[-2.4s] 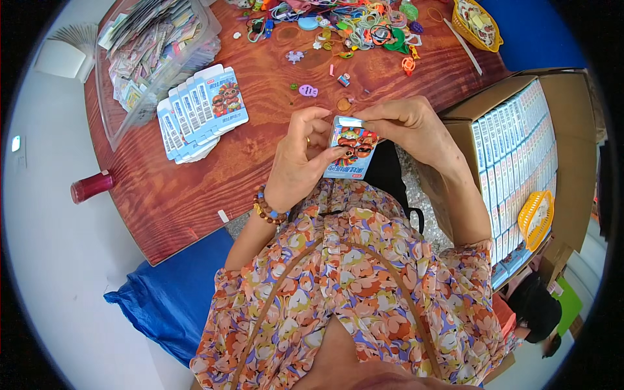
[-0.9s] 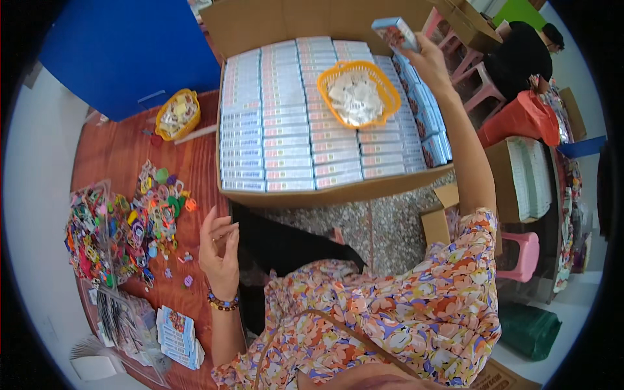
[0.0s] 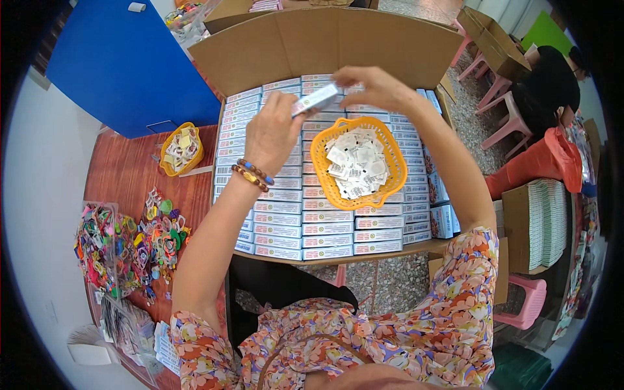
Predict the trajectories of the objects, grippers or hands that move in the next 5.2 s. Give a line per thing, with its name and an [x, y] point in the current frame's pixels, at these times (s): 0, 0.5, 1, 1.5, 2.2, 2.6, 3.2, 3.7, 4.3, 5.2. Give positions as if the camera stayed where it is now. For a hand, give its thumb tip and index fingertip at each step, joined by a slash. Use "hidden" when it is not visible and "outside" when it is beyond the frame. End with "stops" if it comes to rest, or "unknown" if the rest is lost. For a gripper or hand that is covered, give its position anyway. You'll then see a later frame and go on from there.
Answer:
small blue cartoon box: [316, 99] [295, 87] [338, 68] [362, 76] [368, 85] [365, 87] [365, 88] [361, 80] hidden hidden
left hand: [301, 118]/[295, 104] [286, 103]/[278, 93] [325, 82]/[321, 70] [340, 82]/[348, 69] [348, 90]/[349, 83] [350, 91]/[346, 87] [349, 97]/[350, 85] [346, 104]/[346, 82] [211, 187]/[196, 155] [192, 306]/[172, 297]
right hand: [341, 100]/[336, 82] [359, 100]/[366, 88] [361, 105]/[364, 97] [364, 109]/[370, 100] [378, 92]/[381, 82] [377, 97]/[375, 85] [376, 101]/[374, 89] [379, 89]/[381, 84] [398, 73]/[399, 70] [429, 117]/[417, 109]

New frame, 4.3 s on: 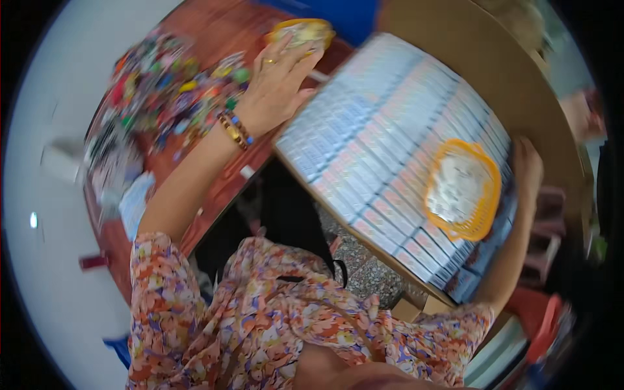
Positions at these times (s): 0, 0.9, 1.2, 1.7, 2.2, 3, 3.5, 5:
small blue cartoon box: hidden [148, 205] [148, 205] [142, 200] [145, 205] [136, 200] [155, 195] [160, 221]
left hand: [308, 92]/[321, 53] [192, 186]/[179, 165] [189, 189]/[178, 172] [166, 208]/[160, 202] [163, 211]/[145, 211] [173, 203]/[143, 193] [189, 197]/[170, 191] [191, 217]/[176, 200]
right hand: [517, 140]/[517, 138] [517, 196]/[510, 180] [505, 196]/[502, 185] [452, 151]/[453, 109] [155, 179]/[155, 168] [154, 177]/[156, 176] [184, 187]/[175, 171] [187, 195]/[184, 194]

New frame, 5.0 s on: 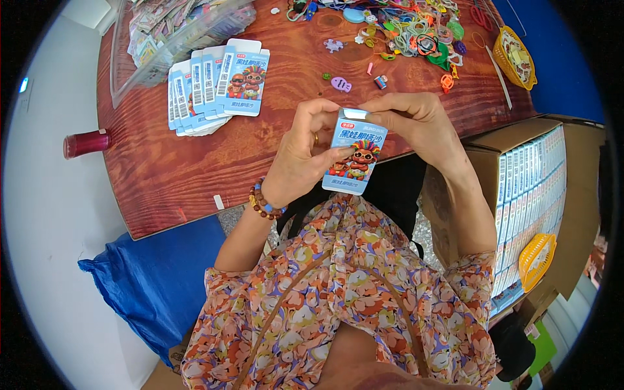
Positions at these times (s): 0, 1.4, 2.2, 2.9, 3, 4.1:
small blue cartoon box: [354, 154] [410, 91] [319, 105] [366, 90] [367, 89] [270, 66]
black elastic cord loop: [426, 44] [426, 44] [426, 47] [406, 72] [402, 78] hidden
left hand: [352, 150]/[334, 107] [342, 123]/[316, 73] [341, 136]/[303, 85] [358, 117]/[344, 68] [359, 115]/[345, 66] [309, 96]/[265, 51]
right hand: [371, 118]/[360, 111] [429, 90]/[414, 81] [432, 46]/[437, 44] [415, 78]/[411, 81] [412, 81]/[408, 83] outside

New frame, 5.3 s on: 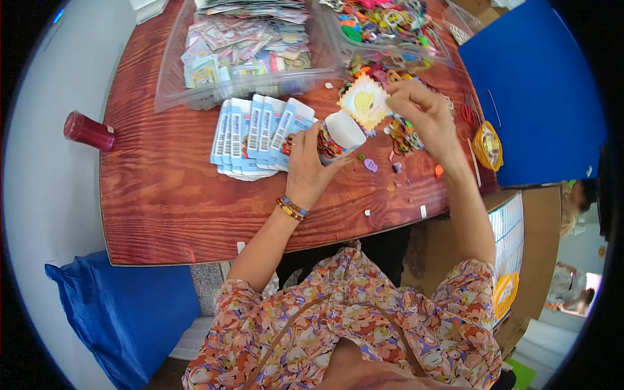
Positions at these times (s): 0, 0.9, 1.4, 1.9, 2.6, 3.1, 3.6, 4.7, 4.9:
small blue cartoon box: [337, 137] [390, 154] [393, 153] [372, 136] [377, 153] [375, 152] [376, 153] stops
yellow and white card packet: [365, 101] [407, 154] hidden hidden hidden hidden hidden hidden hidden
small purple toy: [464, 148] [464, 148] [464, 148] [464, 148] [464, 148] [464, 148] [460, 152] [421, 164] [421, 165]
left hand: [348, 161]/[320, 122] [385, 174]/[390, 132] [390, 172]/[398, 134] [373, 156]/[368, 119] [377, 172]/[370, 133] [375, 173]/[369, 132] [376, 174]/[371, 134] [378, 173]/[375, 130] [378, 174]/[376, 131]
right hand: [390, 101]/[389, 105] [412, 169]/[414, 172] [432, 188]/[438, 174] [490, 253]/[508, 249] [442, 142]/[444, 139] [438, 143]/[442, 139] [437, 150]/[442, 151] [436, 173]/[442, 170] [431, 174]/[437, 173]

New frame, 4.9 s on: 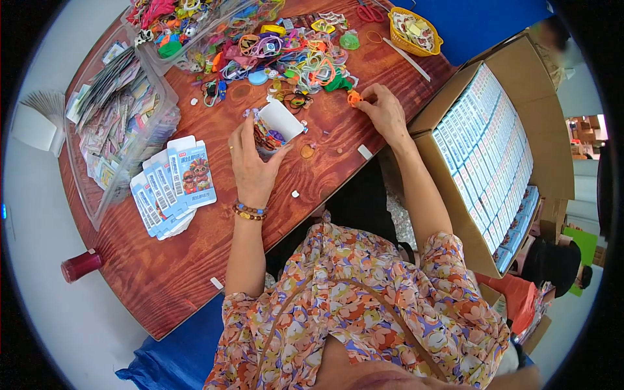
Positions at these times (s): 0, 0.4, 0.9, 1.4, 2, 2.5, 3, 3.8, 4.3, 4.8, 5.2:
small blue cartoon box: [274, 129] [283, 132] [278, 137] [269, 132] [275, 132] [281, 132] [273, 136] [274, 128] [297, 140] [329, 158] [318, 173]
small orange plastic toy: [354, 98] [330, 99] hidden hidden hidden hidden hidden hidden hidden hidden hidden
right hand: [359, 103]/[367, 97] [338, 102]/[339, 103] [281, 120]/[282, 117] [380, 28]/[378, 24] [425, 41]/[427, 35] [368, 34]/[366, 33] [277, 117]/[276, 113] [301, 142]/[295, 124] [313, 134]/[310, 119] [344, 147]/[337, 136] [332, 166]/[330, 156]

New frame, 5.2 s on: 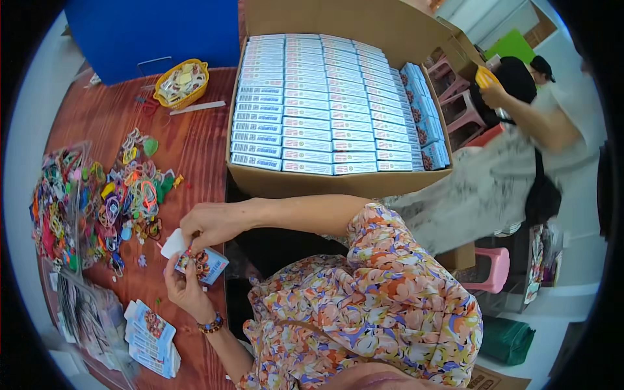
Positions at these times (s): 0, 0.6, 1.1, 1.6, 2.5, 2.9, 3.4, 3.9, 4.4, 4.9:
small blue cartoon box: [201, 261] [207, 261] [212, 259] [214, 260] [221, 258] [211, 256] [206, 255] [209, 262] [220, 264] [205, 269]
left hand: [188, 261]/[175, 253] [193, 261]/[180, 250] [206, 254]/[189, 246] [209, 257]/[181, 250] [219, 253]/[192, 244] [204, 255]/[188, 243] [203, 255]/[180, 241] [206, 259]/[178, 240] [219, 259]/[194, 238] [197, 262]/[181, 251]
right hand: [196, 254]/[193, 246] [185, 247]/[184, 241] [197, 233]/[194, 236] [202, 239]/[195, 243] [211, 237]/[203, 237] [213, 242]/[196, 236] [204, 237]/[192, 234] [209, 238]/[199, 240] [219, 242]/[215, 242] [212, 255]/[190, 246]

